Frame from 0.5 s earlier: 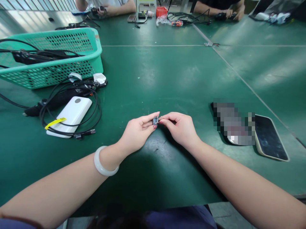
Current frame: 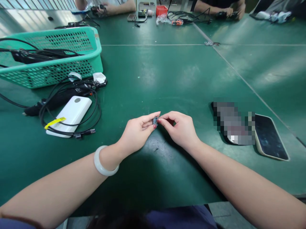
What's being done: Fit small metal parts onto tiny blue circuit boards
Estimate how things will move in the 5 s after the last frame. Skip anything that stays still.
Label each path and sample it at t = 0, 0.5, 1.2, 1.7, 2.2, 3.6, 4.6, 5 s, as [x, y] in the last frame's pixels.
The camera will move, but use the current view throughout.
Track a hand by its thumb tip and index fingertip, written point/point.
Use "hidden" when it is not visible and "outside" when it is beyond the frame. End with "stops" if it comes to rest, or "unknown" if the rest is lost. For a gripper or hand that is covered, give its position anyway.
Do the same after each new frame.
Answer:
tiny blue circuit board: [155, 121] [156, 121] [150, 116] [154, 118] [155, 121] [145, 111] [155, 119] [147, 112]
left hand: [159, 125]/[160, 113] [160, 125]/[158, 108] [152, 114]/[149, 111] [158, 122]/[152, 116] [159, 125]/[153, 119] [148, 111]/[142, 110] [159, 122]/[150, 118] [149, 111]/[144, 111]
right hand: [158, 119]/[158, 122] [159, 118]/[159, 122] [163, 115]/[161, 119] [160, 117]/[160, 120] [163, 120]/[151, 120] [157, 123]/[155, 124] [158, 118]/[163, 120] [155, 122]/[148, 117]

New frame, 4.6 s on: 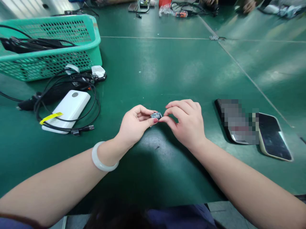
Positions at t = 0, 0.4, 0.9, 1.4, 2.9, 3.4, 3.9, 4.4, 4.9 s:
tiny blue circuit board: [156, 116] [148, 108] [150, 110] [158, 120] [148, 109] [151, 110] [156, 115] stops
small rectangular metal bracket: [152, 125] [152, 125] [152, 125] hidden [158, 122] [159, 123] [163, 115] [157, 116] [157, 115]
left hand: [161, 119]/[152, 115] [151, 107]/[145, 107] [154, 110]/[147, 109] [161, 116]/[159, 114] [148, 107]/[148, 103] [153, 110]/[149, 106] [161, 119]/[154, 113] stops
right hand: [160, 115]/[165, 117] [156, 119]/[149, 113] [158, 115]/[157, 118] [165, 113]/[163, 119] [159, 120]/[157, 121] [163, 122]/[163, 124] [169, 112]/[166, 116] [161, 113]/[160, 116] [160, 113]/[160, 116]

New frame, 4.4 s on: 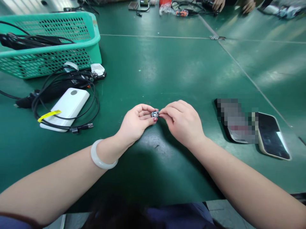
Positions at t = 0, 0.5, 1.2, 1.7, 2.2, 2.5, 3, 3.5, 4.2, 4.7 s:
tiny blue circuit board: [155, 114] [155, 114] [105, 127] [69, 149] hidden hidden hidden hidden hidden hidden
tiny blue circuit board: hidden hidden hidden hidden hidden [132, 124] [145, 109] [146, 105] [156, 113] [155, 112]
left hand: [160, 119]/[154, 111] [160, 118]/[154, 111] [106, 126]/[105, 120] [76, 148]/[75, 146] unknown
right hand: [161, 112]/[160, 115] [160, 112]/[160, 114] [169, 109]/[165, 107] [165, 113]/[161, 109] [164, 114]/[159, 109] [163, 116]/[158, 110] [161, 115]/[157, 111] [155, 117]/[151, 115] [161, 112]/[159, 109] [162, 114]/[157, 114]

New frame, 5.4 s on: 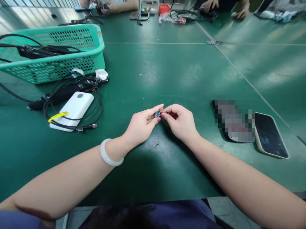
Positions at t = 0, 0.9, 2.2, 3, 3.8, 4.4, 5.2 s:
tiny blue circuit board: [157, 114] [157, 111] [149, 109] [157, 112] [157, 112] [156, 109] [156, 114]
left hand: [162, 118]/[164, 104] [160, 115]/[163, 107] [149, 109]/[153, 103] [159, 114]/[156, 110] [159, 113]/[157, 109] [154, 109]/[154, 106] [156, 111]/[160, 108]
right hand: [162, 113]/[161, 115] [163, 111]/[163, 112] [156, 118]/[155, 116] [160, 110]/[158, 109] [161, 110]/[158, 109] [165, 107]/[161, 106] [164, 110]/[161, 114]

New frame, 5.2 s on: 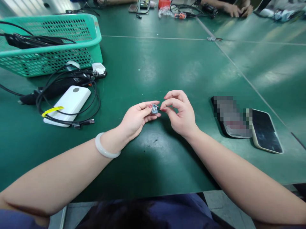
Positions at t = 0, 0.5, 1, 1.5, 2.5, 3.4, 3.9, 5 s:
tiny blue circuit board: [155, 109] [157, 113] [146, 101] [147, 103] [155, 106] [151, 107] stops
small rectangular metal bracket: hidden hidden hidden hidden hidden hidden [162, 109] [156, 109]
left hand: [154, 107]/[159, 103] [158, 110]/[164, 109] [143, 100]/[144, 97] [147, 104]/[145, 97] [160, 110]/[158, 100] [155, 110]/[152, 103] [156, 110]/[154, 103] [156, 111]/[153, 105]
right hand: [164, 105]/[160, 110] [160, 110]/[157, 117] [158, 112]/[156, 111] [154, 114]/[153, 116] [161, 106]/[162, 109] [163, 107]/[159, 108] [168, 107]/[165, 109] [159, 109]/[158, 111]

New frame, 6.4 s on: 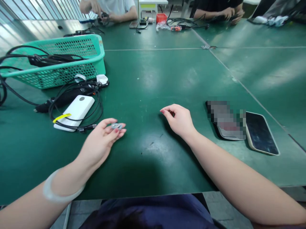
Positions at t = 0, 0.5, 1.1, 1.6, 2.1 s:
tiny blue circuit board: [117, 127] [78, 142] hidden hidden hidden
tiny blue circuit board: hidden hidden [75, 144] [91, 142] [147, 118]
left hand: [123, 128]/[116, 122] [82, 144]/[78, 140] [80, 146]/[75, 145] [95, 142]/[94, 139] [146, 120]/[149, 118]
right hand: [163, 110]/[161, 114] [161, 114]/[157, 117] [160, 115]/[156, 118] stops

